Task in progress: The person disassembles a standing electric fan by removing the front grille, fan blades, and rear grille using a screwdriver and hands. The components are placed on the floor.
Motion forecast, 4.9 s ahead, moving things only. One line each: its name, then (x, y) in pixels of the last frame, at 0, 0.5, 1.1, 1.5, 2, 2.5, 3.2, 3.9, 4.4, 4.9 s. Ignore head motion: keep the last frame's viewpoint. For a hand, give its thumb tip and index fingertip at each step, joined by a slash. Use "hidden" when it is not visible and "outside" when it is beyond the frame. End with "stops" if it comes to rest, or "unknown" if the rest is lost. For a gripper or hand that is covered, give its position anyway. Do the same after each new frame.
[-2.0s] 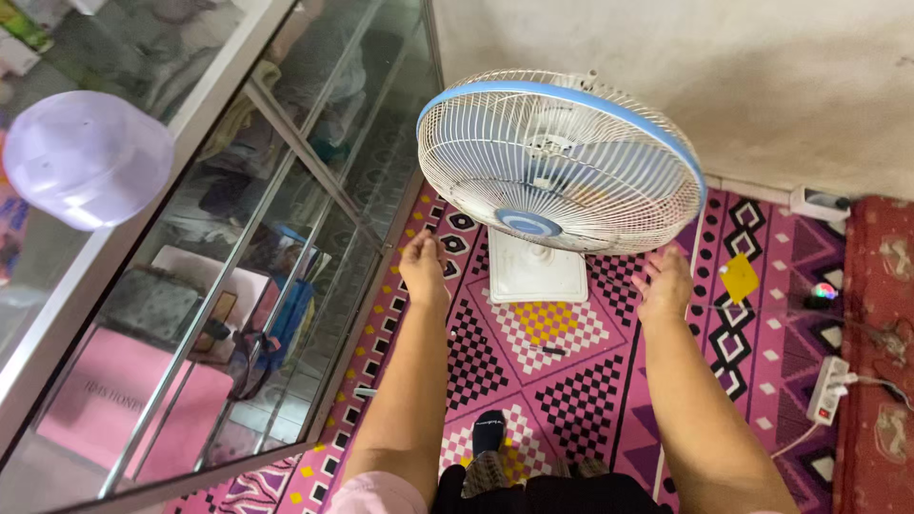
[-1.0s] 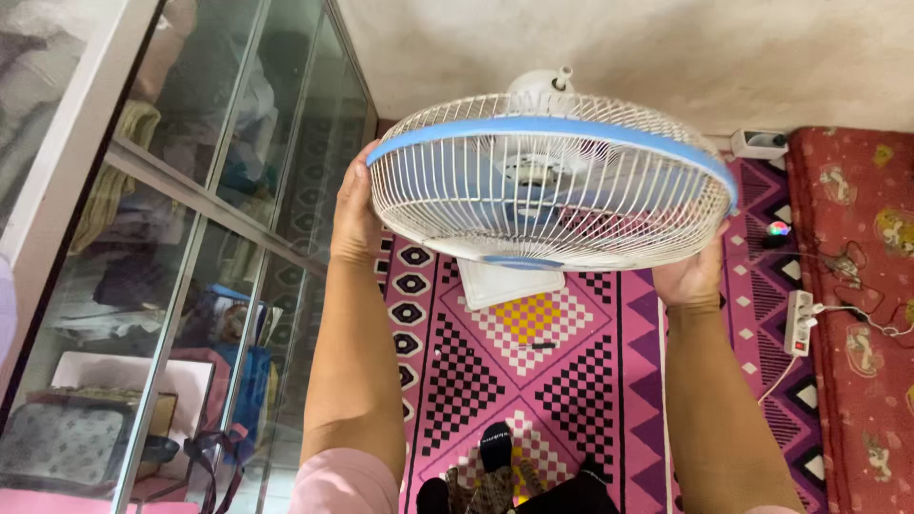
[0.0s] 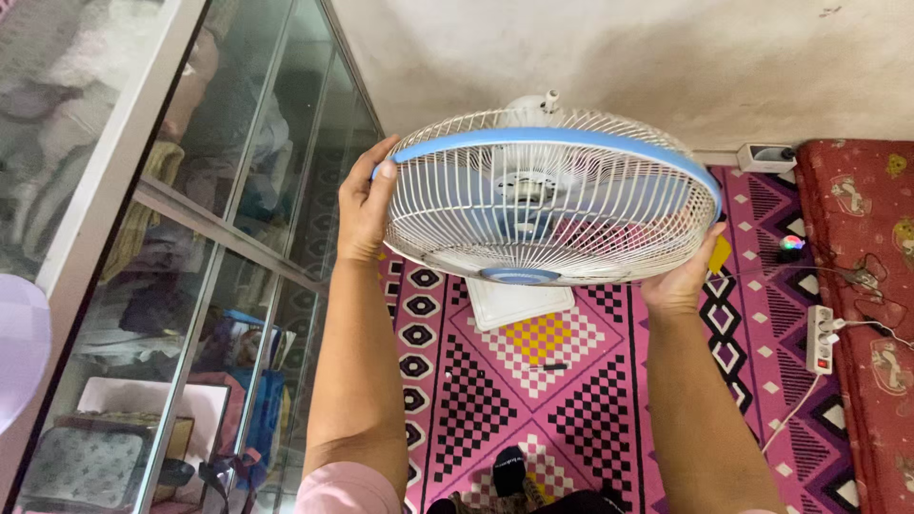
white wire front grille: (540, 218) (545, 218) (552, 218) (541, 221) (541, 219) (537, 236) (552, 378) (550, 503) (557, 457) (586, 388)
standing fan with blue-rimmed rear grille: (543, 177) (548, 169) (553, 168) (541, 171) (540, 171) (485, 294) stops
left hand: (393, 162)/(396, 141) (433, 157)/(420, 124) (412, 140)/(398, 114) (397, 156)/(380, 119) (402, 151)/(382, 115) (403, 171)/(352, 122) (353, 333)/(349, 294) outside/(401, 484) (443, 503)/(424, 447) (502, 424)/(480, 389)
right hand: (729, 231)/(685, 195) (712, 236)/(688, 193) (713, 230)/(679, 187) (704, 224)/(667, 185) (704, 223)/(667, 186) (699, 243)/(657, 209) (723, 339)/(682, 326) (684, 438)/(656, 422) (669, 440)/(656, 427) (668, 446)/(667, 421)

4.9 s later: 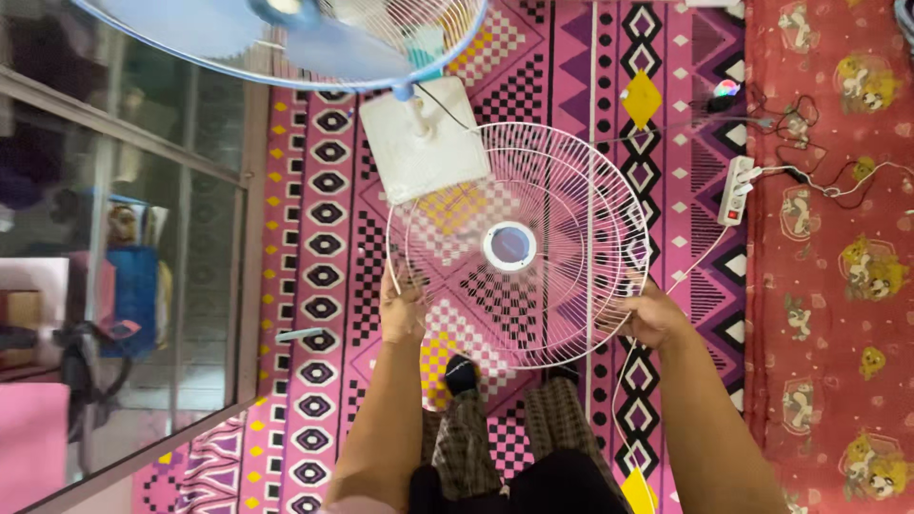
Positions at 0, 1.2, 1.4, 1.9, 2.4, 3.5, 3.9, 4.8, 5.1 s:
white wire front grille: (514, 246) (548, 201) (550, 200) (540, 191) stops
left hand: (417, 294)/(392, 257) (476, 267)/(459, 240) (477, 267)/(460, 240) (481, 276)/(466, 256) (473, 299)/(464, 283) (323, 376)/(312, 336) (266, 355)/(252, 309) outside outside
right hand: (617, 302)/(624, 273) (627, 281)/(641, 258) (629, 282)/(644, 256) (619, 283)/(646, 271) (591, 296)/(607, 279) (560, 378)/(574, 335) (505, 346)/(516, 305) (195, 53)/(201, 42) outside

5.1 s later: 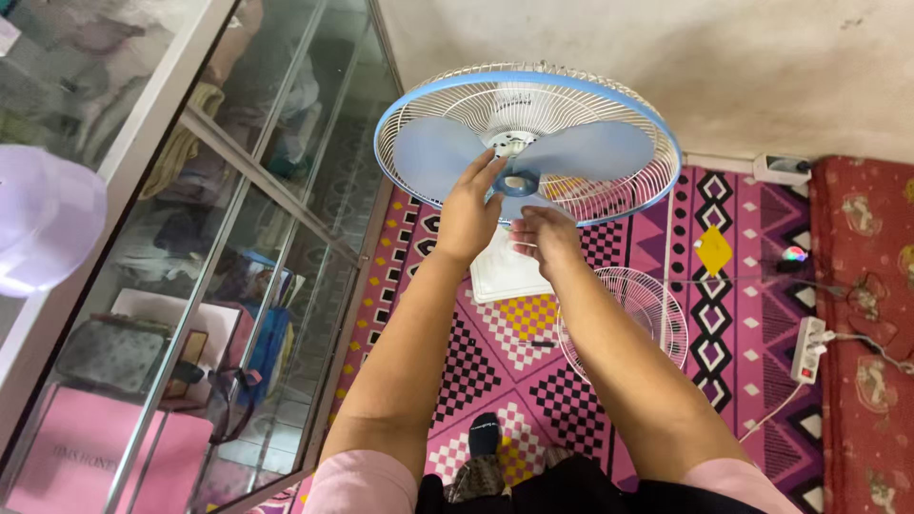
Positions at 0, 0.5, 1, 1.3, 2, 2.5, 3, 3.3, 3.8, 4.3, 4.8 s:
small white blade cap nut: (514, 183) (525, 172) (536, 162) (541, 162) (545, 157) (550, 166) (548, 167) (551, 166) (555, 165) (552, 163) (536, 164)
blue plastic fan blades: (517, 167) (523, 150) (532, 137) (533, 137) (536, 133) (541, 137) (543, 138) (542, 135) (546, 132) (545, 131) (531, 138)
standing fan with blue-rimmed rear grille: (524, 143) (524, 143) (541, 120) (544, 121) (551, 116) (555, 122) (558, 123) (557, 123) (562, 121) (563, 116) (549, 120)
left hand: (499, 196)/(502, 158) (520, 156)/(512, 143) (509, 148)/(505, 154) (510, 148)/(508, 152) (513, 148)/(510, 156) (517, 152)/(513, 168) (520, 155)/(519, 157) (525, 155)/(527, 157) (529, 154)/(525, 173) (523, 154)/(526, 172) (510, 153)/(510, 175)
right hand: (527, 211)/(522, 211) (523, 175)/(515, 180) (530, 158)/(528, 162) (529, 157)/(533, 163) (530, 158)/(541, 167) (539, 162)/(545, 166) (550, 162)/(542, 167) (545, 162)/(540, 169) (540, 164)/(552, 177) (563, 162)/(538, 179) (547, 181)/(556, 171)

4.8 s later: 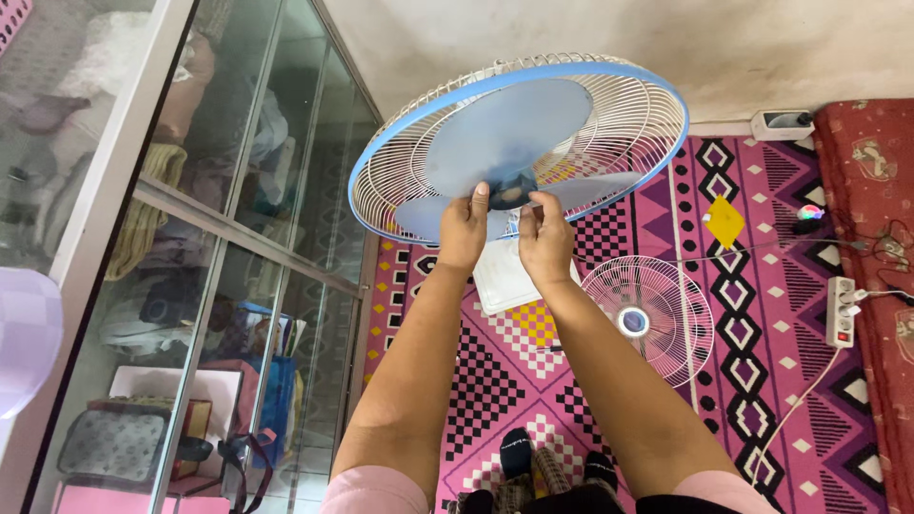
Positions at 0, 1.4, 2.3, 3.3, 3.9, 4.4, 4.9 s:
left hand: (485, 186)/(488, 205) (495, 209)/(490, 198) (507, 224)/(507, 210) (508, 218)/(505, 200) stops
right hand: (526, 209)/(533, 197) (526, 223)/(532, 195) stops

